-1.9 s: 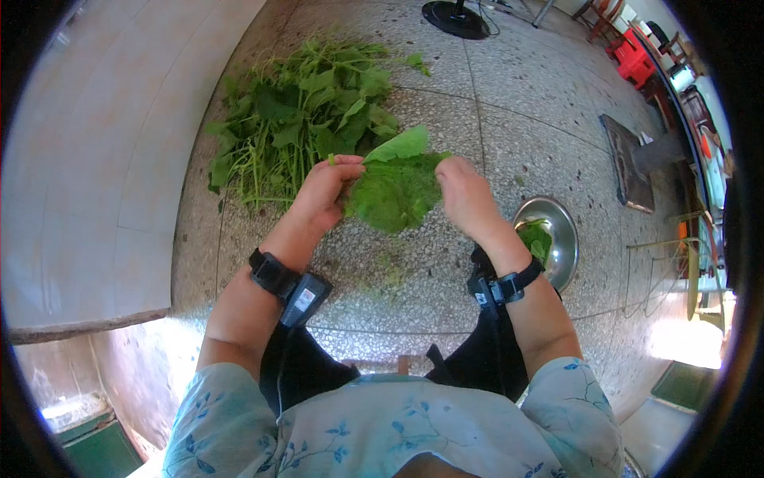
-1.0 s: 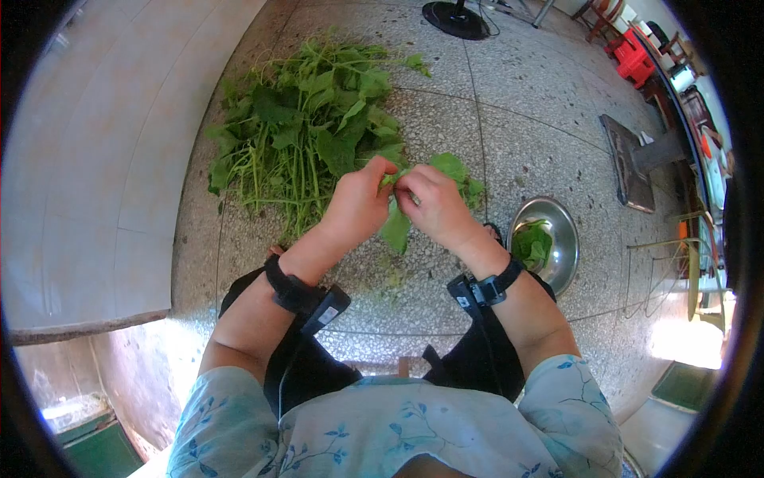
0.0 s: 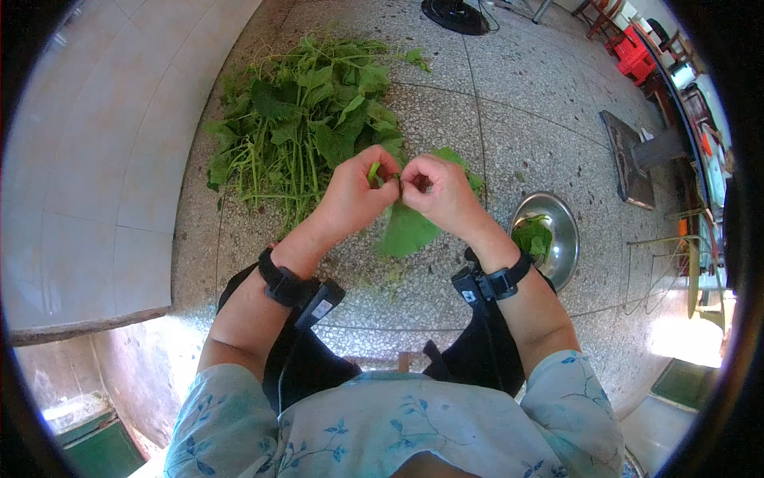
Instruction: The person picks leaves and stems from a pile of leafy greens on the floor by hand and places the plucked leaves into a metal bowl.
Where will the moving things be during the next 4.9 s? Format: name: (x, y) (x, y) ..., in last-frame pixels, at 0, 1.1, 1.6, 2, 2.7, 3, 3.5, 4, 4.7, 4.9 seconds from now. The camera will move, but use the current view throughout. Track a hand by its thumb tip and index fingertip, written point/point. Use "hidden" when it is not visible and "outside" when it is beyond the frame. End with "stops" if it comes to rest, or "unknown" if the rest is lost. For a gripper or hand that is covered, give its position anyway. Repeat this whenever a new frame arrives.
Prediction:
large green leaf: (407, 227) (325, 170) (309, 141) (403, 239) (496, 249) (531, 239) stops
long leafy vine stem: (456, 165) (456, 165) (456, 165) (456, 165) (456, 165) (456, 165) (456, 165) (472, 137) (312, 159) (302, 143)
left hand: (395, 184)/(393, 177) (314, 150)/(313, 142) (285, 130)/(283, 121) (406, 181)/(405, 175) (399, 226)/(397, 210) (346, 233)/(342, 225) (300, 209)/(298, 183) (375, 157)/(380, 168) (314, 146)/(325, 145) (330, 168)/(325, 147)
right hand: (406, 189)/(411, 182) (435, 229)/(421, 215) (415, 265)/(395, 201) (388, 223)/(387, 190) (503, 225)/(501, 225) (551, 231)/(553, 238) (420, 239)/(414, 234) (405, 229)/(401, 224) (385, 228)/(373, 232) (390, 219)/(378, 222)

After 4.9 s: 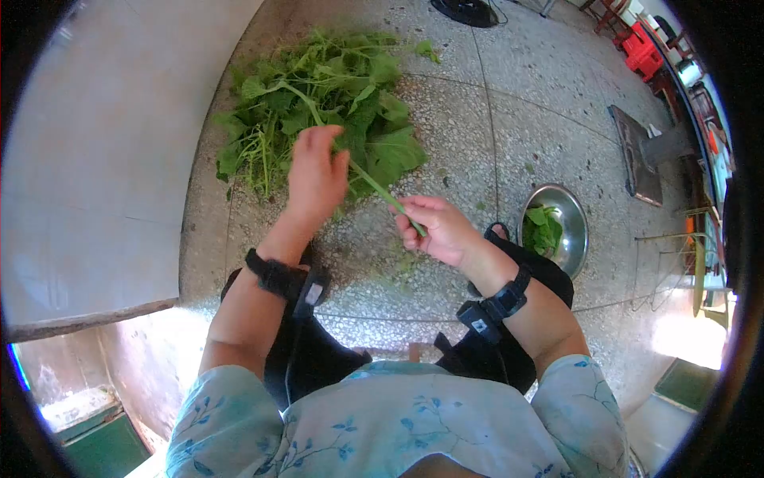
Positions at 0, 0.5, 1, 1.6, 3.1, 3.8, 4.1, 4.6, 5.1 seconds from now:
long leafy vine stem: (322, 125) (335, 143) (393, 137) (377, 123) (355, 122) (343, 129) (338, 131) (344, 133) (353, 137)
left hand: (346, 155)/(340, 133) (371, 197)/(392, 184) (405, 199)/(443, 193) (426, 175)/(434, 160) (433, 186)/(439, 176) (394, 157)/(398, 158) (386, 154)/(390, 156) (395, 163)/(401, 166) (415, 168)/(416, 168)
right hand: (407, 206)/(394, 209) (438, 212)/(427, 212) (456, 233)/(455, 232) (434, 183)/(421, 175) (433, 188)/(431, 193) (401, 177)/(400, 178) (397, 179)/(396, 183) (405, 182)/(406, 193) (420, 183)/(419, 187)

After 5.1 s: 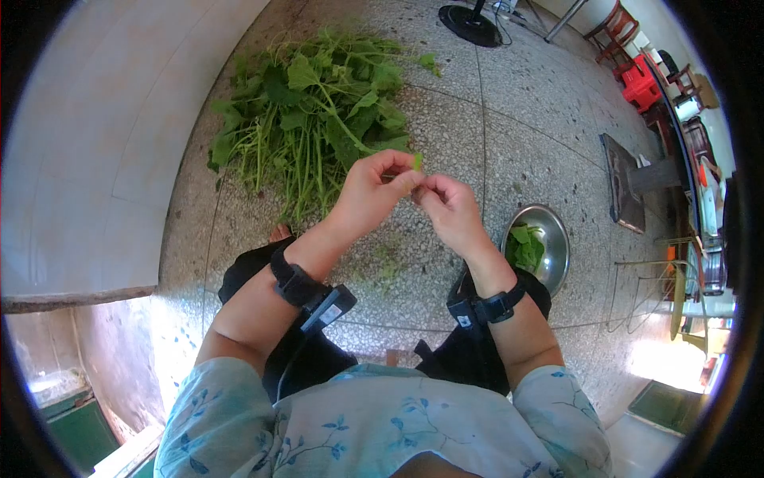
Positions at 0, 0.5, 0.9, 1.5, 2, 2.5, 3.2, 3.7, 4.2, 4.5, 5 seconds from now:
long leafy vine stem: (356, 140) (348, 141) (345, 142) (356, 136) (365, 139) (358, 134) (347, 145) (369, 153) (374, 174) (384, 175) (408, 194)
left hand: (417, 177)/(417, 177) (403, 165)/(405, 168) (390, 156)/(393, 163) (371, 143)/(377, 150) (381, 156)/(388, 160) (383, 163)/(383, 159) (336, 128)/(342, 136) (376, 153)/(384, 155) (351, 125)/(365, 137) (366, 133)/(378, 146) (398, 165)/(402, 185)
right hand: (418, 192)/(417, 196) (410, 188)/(410, 191) (409, 197)/(411, 202) (422, 211)/(421, 218) (403, 199)/(401, 200) (389, 190)/(387, 197) (401, 206)/(399, 214) (401, 188)/(409, 166) (393, 214)/(394, 204) (408, 218)/(395, 218) (420, 208)/(409, 211)

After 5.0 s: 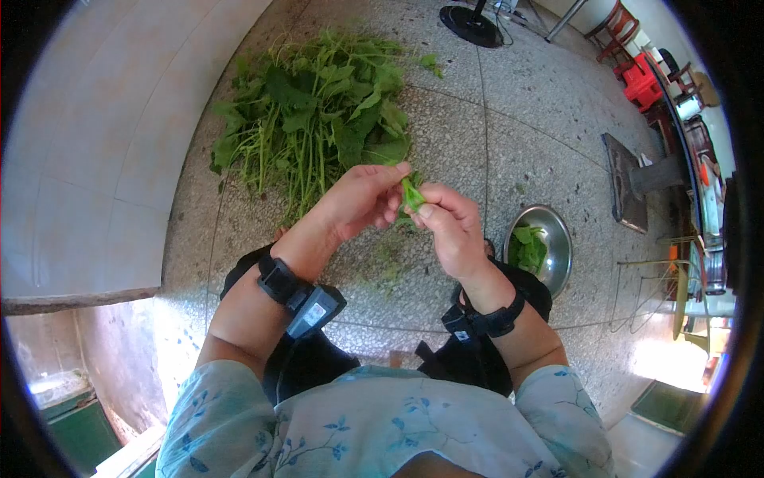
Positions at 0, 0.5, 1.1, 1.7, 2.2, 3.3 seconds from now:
left hand: (401, 167)/(405, 187) (401, 195)/(418, 178) (406, 195)/(419, 183) (391, 186)/(409, 171) (408, 192)/(416, 179) (413, 179)/(413, 184)
right hand: (423, 210)/(411, 213) (439, 199)/(424, 209) (442, 193)/(430, 207) (432, 196)/(420, 200) (439, 187)/(423, 192) (419, 185)/(408, 196)

